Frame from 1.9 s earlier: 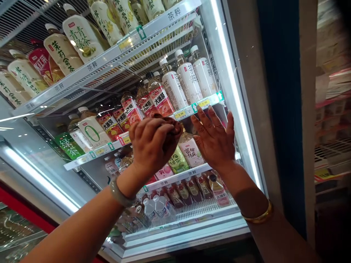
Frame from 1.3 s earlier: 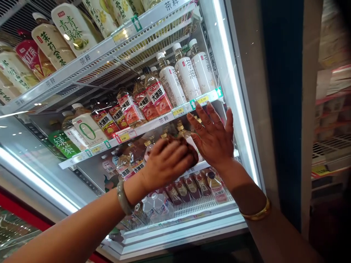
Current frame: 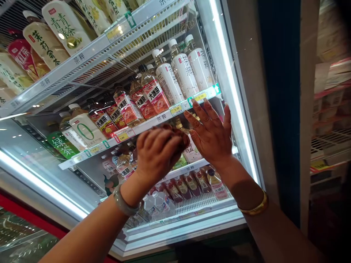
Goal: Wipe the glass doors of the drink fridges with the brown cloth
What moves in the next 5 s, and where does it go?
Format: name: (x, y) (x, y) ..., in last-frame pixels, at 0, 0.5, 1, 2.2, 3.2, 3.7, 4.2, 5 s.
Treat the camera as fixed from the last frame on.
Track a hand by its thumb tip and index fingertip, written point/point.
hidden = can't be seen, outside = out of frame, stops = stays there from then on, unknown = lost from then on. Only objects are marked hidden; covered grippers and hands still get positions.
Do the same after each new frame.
brown cloth: (175, 142) (182, 161) (190, 164) (184, 148) (172, 146) (187, 161) (177, 147) (190, 168)
left hand: (180, 147)/(181, 140) (188, 162)/(186, 156) (195, 166)/(194, 161) (191, 150)/(187, 144) (178, 149)/(173, 141) (196, 162)/(193, 156) (183, 151)/(180, 145) (195, 168)/(195, 164)
right hand: (191, 131)/(185, 111) (194, 130)/(186, 111) (194, 130)/(185, 112) (194, 130)/(186, 113) (195, 130)/(185, 113) (194, 130)/(185, 113) (193, 130)/(191, 107) (193, 131)/(191, 109)

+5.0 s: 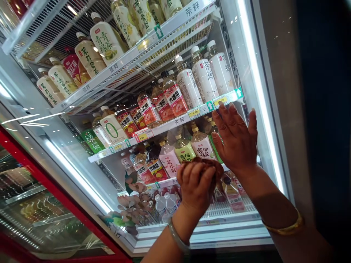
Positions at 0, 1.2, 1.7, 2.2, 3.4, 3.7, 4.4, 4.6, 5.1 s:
brown cloth: (208, 172) (206, 166) (195, 146) (179, 142) (128, 170) (145, 175) (144, 184) (126, 178) (144, 178)
left hand: (212, 172)/(213, 168) (213, 169)/(210, 164) (204, 148)/(199, 142) (186, 145)/(178, 136) (136, 169)/(126, 164) (151, 177)/(145, 171) (151, 186)/(144, 180) (130, 178)/(123, 174) (150, 180)/(143, 174)
right hand: (212, 133)/(214, 111) (214, 133)/(214, 110) (214, 133)/(212, 110) (215, 135)/(212, 113) (185, 156)/(182, 138) (160, 178)/(148, 163) (158, 166)/(149, 151) (159, 166)/(150, 151) (158, 167)/(147, 154)

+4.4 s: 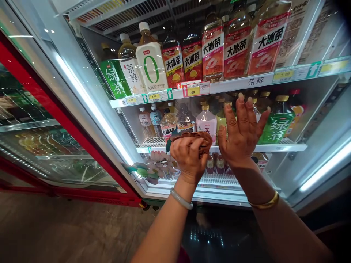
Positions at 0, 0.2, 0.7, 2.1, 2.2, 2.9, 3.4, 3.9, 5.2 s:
brown cloth: (196, 143) (178, 132) (202, 137) (202, 133) (175, 123) (188, 118) (218, 125) (194, 109) (212, 107)
left hand: (204, 147)/(200, 139) (182, 133)/(176, 126) (208, 140)/(205, 132) (208, 138)/(204, 128) (181, 124)/(173, 118) (197, 120)/(188, 110) (227, 129)/(221, 118) (183, 131)/(182, 105) (192, 134)/(188, 117)
right hand: (221, 127)/(226, 105) (223, 128)/(226, 106) (221, 129)/(226, 109) (221, 131)/(223, 112) (221, 131)/(223, 111) (221, 131)/(224, 112) (233, 142)/(237, 121) (187, 128)/(180, 117) (200, 116)/(199, 102)

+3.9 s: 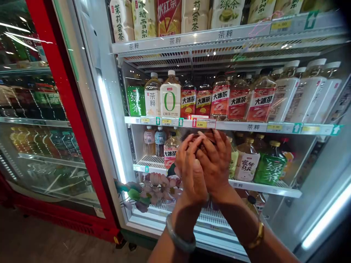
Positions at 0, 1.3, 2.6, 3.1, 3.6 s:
brown cloth: (206, 142) (220, 143) (230, 151) (257, 153) (274, 167)
left hand: (195, 161)/(196, 138) (197, 162)/(197, 146) (198, 164)/(195, 146) (216, 169)/(216, 151) (237, 175)/(240, 154)
right hand: (196, 157)/(191, 146) (208, 148)/(210, 137) (213, 159)/(212, 151) (240, 159)/(240, 150) (250, 172)/(252, 165)

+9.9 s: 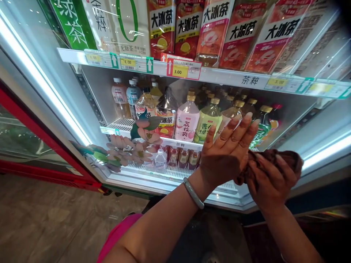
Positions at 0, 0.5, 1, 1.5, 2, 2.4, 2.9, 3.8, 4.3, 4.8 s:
brown cloth: (270, 167) (279, 151) (294, 149) (309, 147) (281, 172) (266, 172) (261, 157) (258, 159) (249, 144) (202, 95)
left hand: (243, 147)/(255, 123) (245, 148)/(253, 124) (242, 147)/(253, 123) (237, 157)/(250, 138) (235, 165)/(249, 150) (238, 167)/(247, 151) (229, 171)/(237, 153) (208, 158)/(212, 140) (185, 148)/(194, 124) (160, 100)/(154, 37)
right hand: (248, 168)/(251, 162) (248, 159)/(257, 148) unknown

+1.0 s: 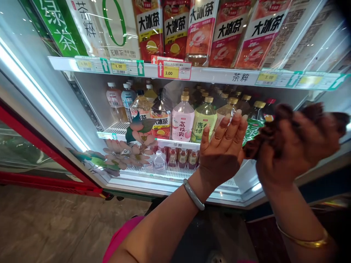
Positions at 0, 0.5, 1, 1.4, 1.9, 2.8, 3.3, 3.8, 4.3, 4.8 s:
brown cloth: (286, 143) (300, 140) (277, 167) (262, 167) (255, 152) (252, 155) (241, 141) (189, 96) outside hidden
left hand: (236, 144)/(244, 119) (233, 154)/(244, 134) (231, 162)/(243, 147) (234, 164)/(242, 147) (226, 168)/(232, 150) (205, 157)/(207, 139) (180, 148)/(186, 124) (150, 102)/(135, 42) (86, 27)/outside outside

